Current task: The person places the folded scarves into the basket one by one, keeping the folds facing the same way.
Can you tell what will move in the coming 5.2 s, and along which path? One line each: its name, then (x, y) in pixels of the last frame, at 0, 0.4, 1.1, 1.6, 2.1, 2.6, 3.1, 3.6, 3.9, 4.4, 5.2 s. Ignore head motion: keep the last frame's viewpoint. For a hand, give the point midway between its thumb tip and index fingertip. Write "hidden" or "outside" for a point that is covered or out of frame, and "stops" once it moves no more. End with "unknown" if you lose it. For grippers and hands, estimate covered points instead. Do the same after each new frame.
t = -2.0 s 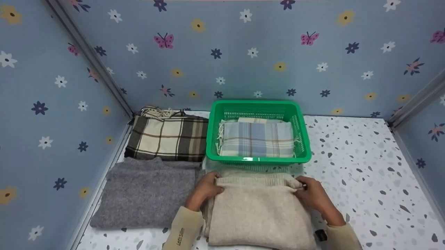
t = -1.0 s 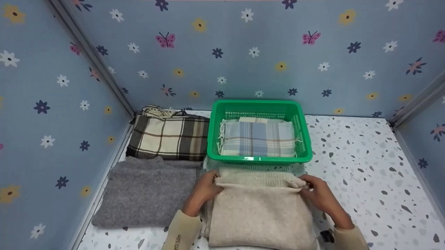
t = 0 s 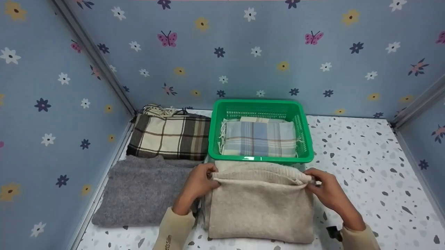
beige folded scarf: (261, 203) (261, 202) (261, 186) (262, 171) (263, 153) (262, 142) (263, 134) (264, 126) (264, 127) (264, 130) (262, 131)
left hand: (213, 176) (212, 176) (208, 171) (209, 158) (206, 142) (206, 129) (207, 121) (206, 116) (206, 118) (211, 123) (214, 127)
right hand: (296, 177) (298, 178) (304, 175) (308, 161) (310, 144) (311, 130) (313, 121) (315, 116) (313, 117) (311, 120) (303, 124)

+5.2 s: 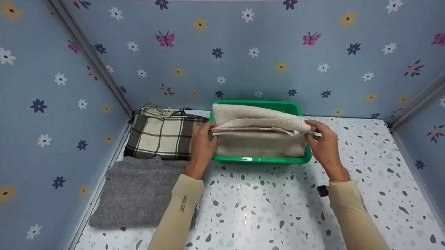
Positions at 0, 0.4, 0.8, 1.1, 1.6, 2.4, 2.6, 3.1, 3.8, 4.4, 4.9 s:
left hand: (212, 127) (210, 129) (205, 135) (197, 140) (180, 149) (140, 160) (132, 163) (119, 172) (116, 173) stops
right hand: (301, 124) (299, 131) (294, 142) (289, 150) (276, 164) (249, 182) (246, 183) (242, 185) (234, 184) (227, 187) (222, 187)

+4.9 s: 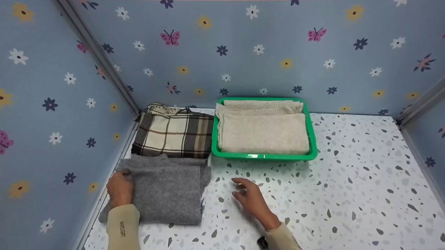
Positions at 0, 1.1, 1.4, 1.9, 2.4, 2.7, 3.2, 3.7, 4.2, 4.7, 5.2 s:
gray folded scarf: (158, 190) (161, 193) (162, 193) (164, 195) (167, 197) (170, 199) (172, 200) (174, 200) stops
left hand: (124, 172) (126, 174) (127, 175) (129, 176) (131, 176) (132, 177) (134, 177) stops
right hand: (228, 183) (218, 178) (216, 177) (212, 175) (206, 174) (205, 174) (204, 175) (205, 174) (207, 177) (209, 179) (210, 180)

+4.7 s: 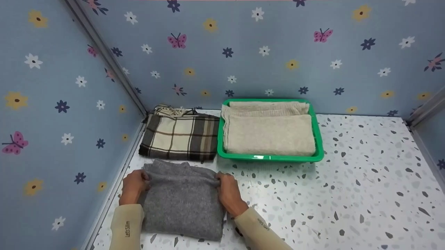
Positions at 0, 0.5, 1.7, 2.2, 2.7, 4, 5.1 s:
gray folded scarf: (181, 199) (182, 200) (188, 203) (192, 203) (195, 205) (204, 205) (216, 205)
left hand: (144, 179) (144, 180) (147, 183) (149, 184) (151, 184) (161, 182) (171, 183)
right hand: (215, 180) (216, 181) (223, 182) (225, 183) (228, 184) (237, 184) (248, 186)

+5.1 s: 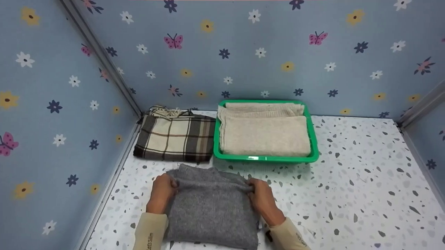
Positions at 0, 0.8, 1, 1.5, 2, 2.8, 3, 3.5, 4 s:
gray folded scarf: (213, 206) (222, 206) (225, 206) (231, 207) (239, 206) (246, 206) (247, 206) (252, 205) (256, 205)
left hand: (166, 185) (178, 183) (180, 183) (186, 183) (192, 183) (199, 183) (201, 183) (204, 182) (209, 182)
right hand: (244, 186) (254, 187) (257, 186) (263, 185) (269, 185) (276, 185) (277, 184) (282, 183) (286, 184)

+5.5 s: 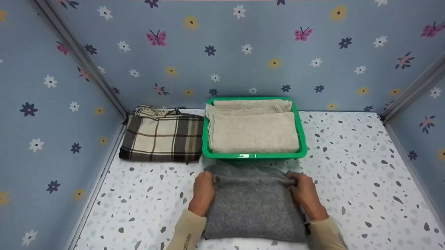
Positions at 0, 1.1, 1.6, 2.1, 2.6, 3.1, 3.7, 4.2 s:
left hand: (207, 181) (208, 179) (211, 179) (213, 181) (214, 181) (214, 177) (215, 171) (216, 173)

